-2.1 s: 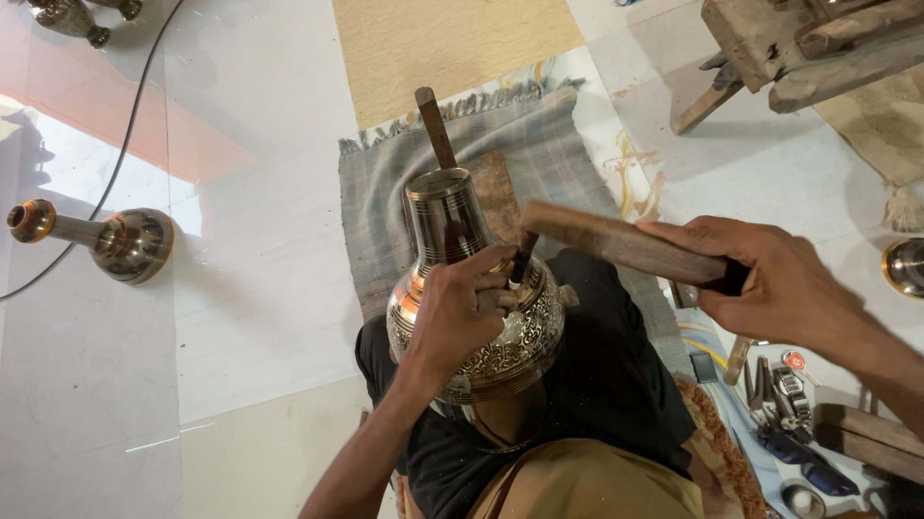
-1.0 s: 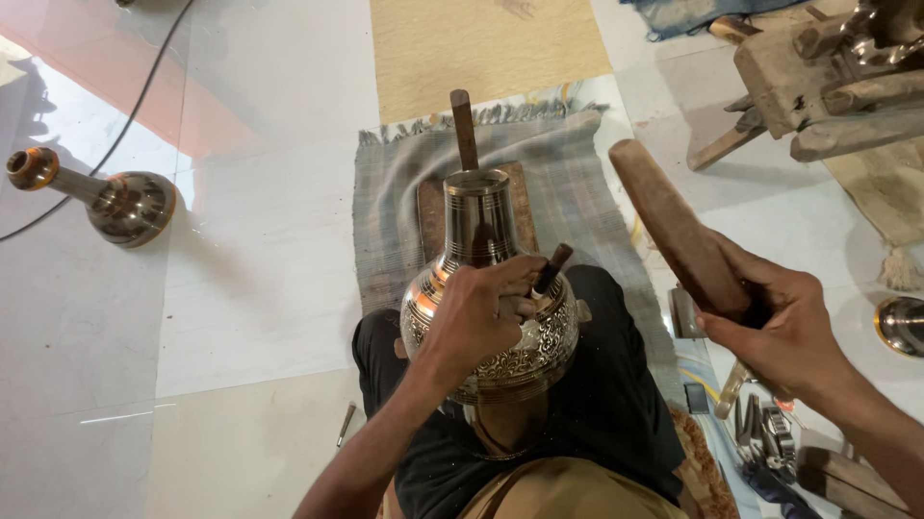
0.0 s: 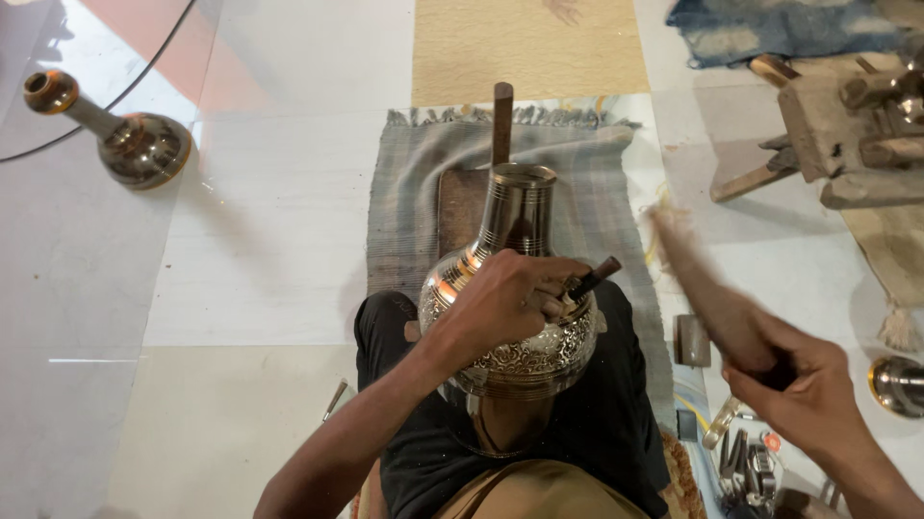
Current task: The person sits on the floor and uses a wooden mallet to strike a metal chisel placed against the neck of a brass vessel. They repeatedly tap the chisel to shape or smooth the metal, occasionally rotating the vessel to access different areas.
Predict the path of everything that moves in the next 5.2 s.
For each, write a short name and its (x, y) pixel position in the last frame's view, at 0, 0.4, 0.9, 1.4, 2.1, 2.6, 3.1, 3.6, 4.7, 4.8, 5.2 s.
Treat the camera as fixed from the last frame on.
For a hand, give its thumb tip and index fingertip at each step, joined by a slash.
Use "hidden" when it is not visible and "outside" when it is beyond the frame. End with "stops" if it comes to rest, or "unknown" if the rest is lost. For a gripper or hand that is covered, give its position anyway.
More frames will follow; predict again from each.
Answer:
wooden mallet: (718, 303) (711, 323) (751, 318) (719, 314) (680, 317) (668, 324) (710, 308) (676, 333) (686, 328) (686, 330) (670, 330)
small metal chisel: (592, 280) (597, 284) (599, 278) (592, 284) (572, 291) (569, 300) (561, 294) (560, 306) stops
engraved brass vessel: (510, 304) (511, 308) (514, 307) (510, 308) (522, 308) (527, 309) stops
left hand: (545, 305)/(582, 270) (549, 308)/(586, 272) (543, 309)/(585, 272) (532, 308)/(583, 278) (525, 309)/(566, 283) (523, 311)/(565, 286) (516, 297)/(558, 290) (516, 303)/(556, 300) (520, 306)/(563, 294) (519, 309)/(562, 296) (531, 315)/(560, 297)
right hand: (729, 375)/(739, 299) (735, 373)/(757, 310) (729, 383)/(743, 305) (723, 385)/(732, 315) (714, 385)/(709, 305) (716, 387)/(720, 314) (705, 384)/(724, 302) (703, 398)/(703, 323) (707, 395)/(706, 319) (702, 388)/(717, 313) (707, 392)/(710, 328)

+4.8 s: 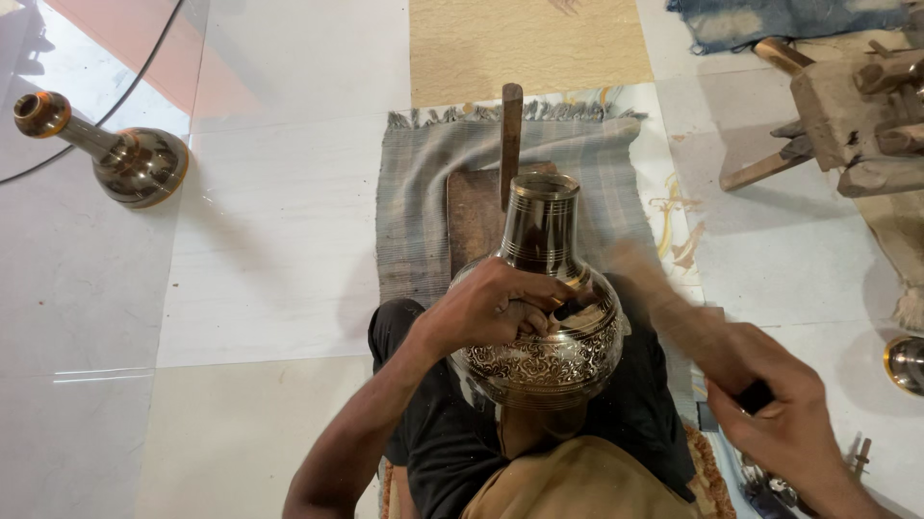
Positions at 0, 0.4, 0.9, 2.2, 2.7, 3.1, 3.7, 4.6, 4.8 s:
wooden mallet: (690, 326) (674, 326) (686, 326) (698, 322) (676, 327) (698, 322) (703, 303) (673, 320) (653, 327)
small metal chisel: (572, 306) (566, 306) (565, 301) (561, 300) (553, 302) (555, 305) (542, 303) (546, 312) (537, 311)
left hand: (522, 311)/(566, 296) (535, 317)/(564, 298) (525, 306)/(562, 295) (506, 305)/(555, 293) (501, 306)/(552, 291) (513, 310)/(547, 298) (505, 312)/(545, 293) (514, 318)/(542, 304) (512, 313)/(539, 294)
right hand: (708, 383)/(722, 308) (713, 387)/(715, 323) (713, 385)/(726, 310) (705, 383)/(704, 312) (711, 387)/(706, 313) (709, 387)/(705, 319) (702, 379)/(707, 301) stops

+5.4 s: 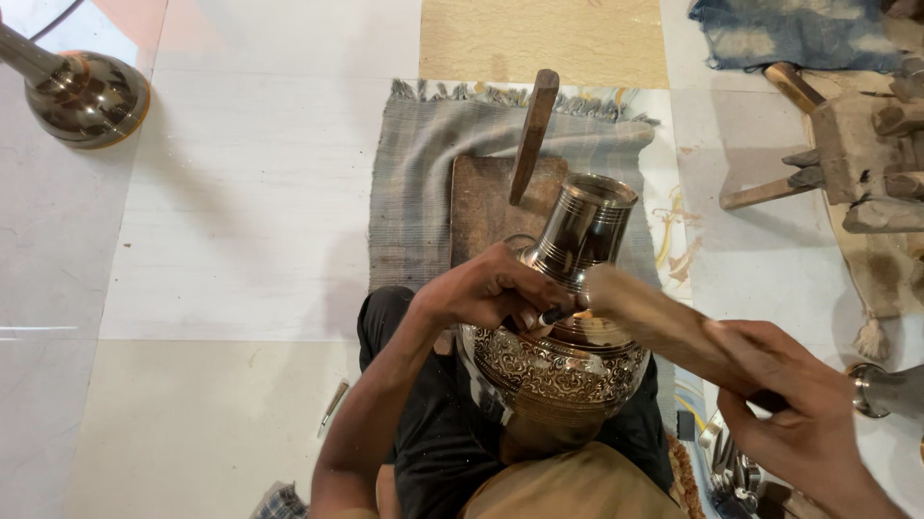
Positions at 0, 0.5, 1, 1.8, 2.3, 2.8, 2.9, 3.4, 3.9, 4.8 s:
wooden mallet: (681, 334) (676, 336) (687, 342) (719, 355) (688, 335) (693, 334) (705, 340) (733, 314) (695, 326) (683, 375)
small metal chisel: (557, 313) (550, 314) (564, 320) (558, 321) (551, 312) (549, 312) (553, 307) (545, 307) (547, 311) (424, 286)
left hand: (526, 311)/(568, 299) (522, 308)/(567, 298) (516, 315)/(563, 308) (531, 311)/(563, 315) (537, 307)/(548, 307) (543, 305)/(558, 307) (545, 302)/(565, 300) (528, 307)/(547, 304) (536, 314)/(560, 304) (451, 313)/(446, 284)
right hand: (718, 387)/(712, 317) (722, 390)/(707, 323) (729, 393)/(738, 317) (739, 407)/(727, 341) (749, 391)/(727, 324) (742, 388)/(738, 313) (746, 389)/(725, 331) (743, 395)/(731, 314) (750, 400)/(728, 316) (668, 415)/(675, 383)

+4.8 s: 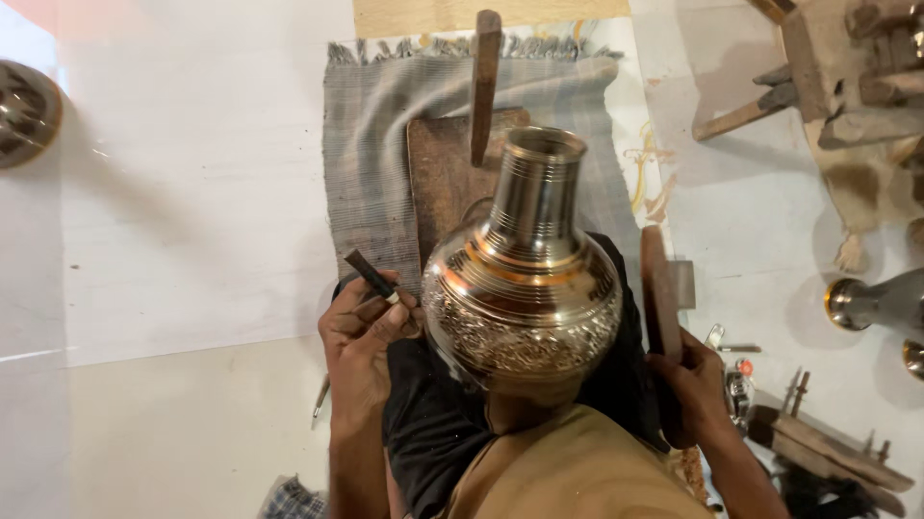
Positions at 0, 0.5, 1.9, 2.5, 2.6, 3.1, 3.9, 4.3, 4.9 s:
wooden mallet: (661, 317) (644, 273) (656, 192) (662, 174) (635, 216) (648, 168) (630, 211) (629, 217) (636, 222)
small metal chisel: (372, 278) (586, 218) (569, 244) (584, 250) (583, 251) (575, 253) (584, 245) (571, 256) (579, 251)
engraved brass vessel: (524, 291) (544, 284) (529, 289) (528, 292) (529, 292) (533, 290) (530, 285) stops
left hand: (405, 302)/(396, 272) (575, 261)/(594, 214) (539, 284)/(562, 247) (547, 284)/(577, 240) (544, 289)/(579, 242) (541, 283)/(565, 250) (537, 295)/(575, 243) (534, 284)/(565, 242) (527, 294)/(566, 245)
right hand: (650, 359)/(655, 326) (638, 337)/(660, 280) (711, 255)/(666, 187) (691, 257)/(677, 182) (694, 266)/(667, 198) (685, 254)/(670, 173) (687, 261)/(670, 187) (694, 256)/(668, 188) (689, 266)/(672, 198)

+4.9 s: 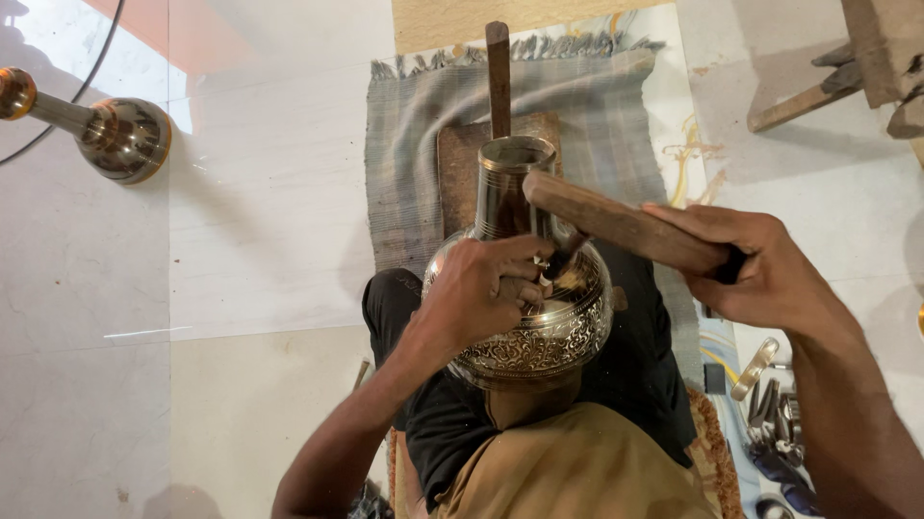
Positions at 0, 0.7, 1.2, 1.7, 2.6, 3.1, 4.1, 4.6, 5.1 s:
wooden mallet: (631, 226) (696, 203) (658, 248) (695, 236) (672, 227) (695, 226) (664, 238) (696, 178) (723, 180)
small metal chisel: (562, 257) (568, 264) (552, 260) (562, 255) (550, 247) (554, 242) (557, 235) (540, 230) (555, 237)
left hand: (509, 297)/(548, 250) (512, 296)/(557, 253) (508, 294)/(542, 257) (509, 287)/(551, 250) (497, 287)/(539, 244) (501, 284)/(542, 236) (500, 274)/(543, 230) (493, 284)/(524, 229) (500, 264)/(542, 233)
right hand: (690, 274)/(669, 201) (692, 282)/(699, 205) (709, 306)/(686, 231) (717, 308)/(712, 223) (708, 286)/(691, 205) (707, 294)/(693, 222) (692, 281)/(702, 215) (699, 263)/(687, 194) (698, 270)/(701, 201)

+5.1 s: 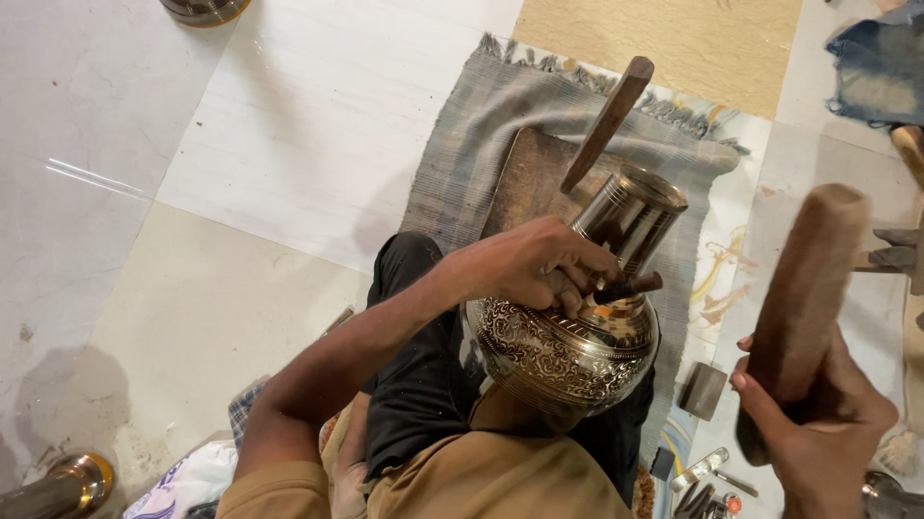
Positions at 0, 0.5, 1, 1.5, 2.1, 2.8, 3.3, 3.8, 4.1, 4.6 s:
wooden mallet: (798, 314) (724, 305) (736, 339) (806, 292) (721, 314) (770, 295) (750, 293) (778, 302) (752, 297) (707, 282)
small metal chisel: (625, 290) (607, 274) (622, 290) (607, 273) (609, 280) (610, 286) (600, 274) (605, 284) (608, 283) (591, 263)
engraved brass vessel: (573, 311) (567, 310) (565, 318) (568, 316) (569, 322) (567, 327) stops
left hand: (557, 289)/(616, 281) (535, 291)/(597, 265) (554, 290)/(612, 284) (528, 292)/(592, 264) (544, 288)/(600, 263) (556, 289)/(607, 277) (539, 293)/(591, 260) (559, 297)/(606, 282) (554, 294)/(605, 273) (534, 291)/(583, 257)
right hand: (734, 378)/(770, 322) (728, 376)/(742, 312) (721, 379)/(754, 333) (737, 365)/(755, 311) (736, 373)/(757, 315) (721, 366)/(749, 309) (725, 366)/(747, 306) (728, 366)/(763, 300) (719, 370)/(746, 311) (731, 359)/(733, 284)

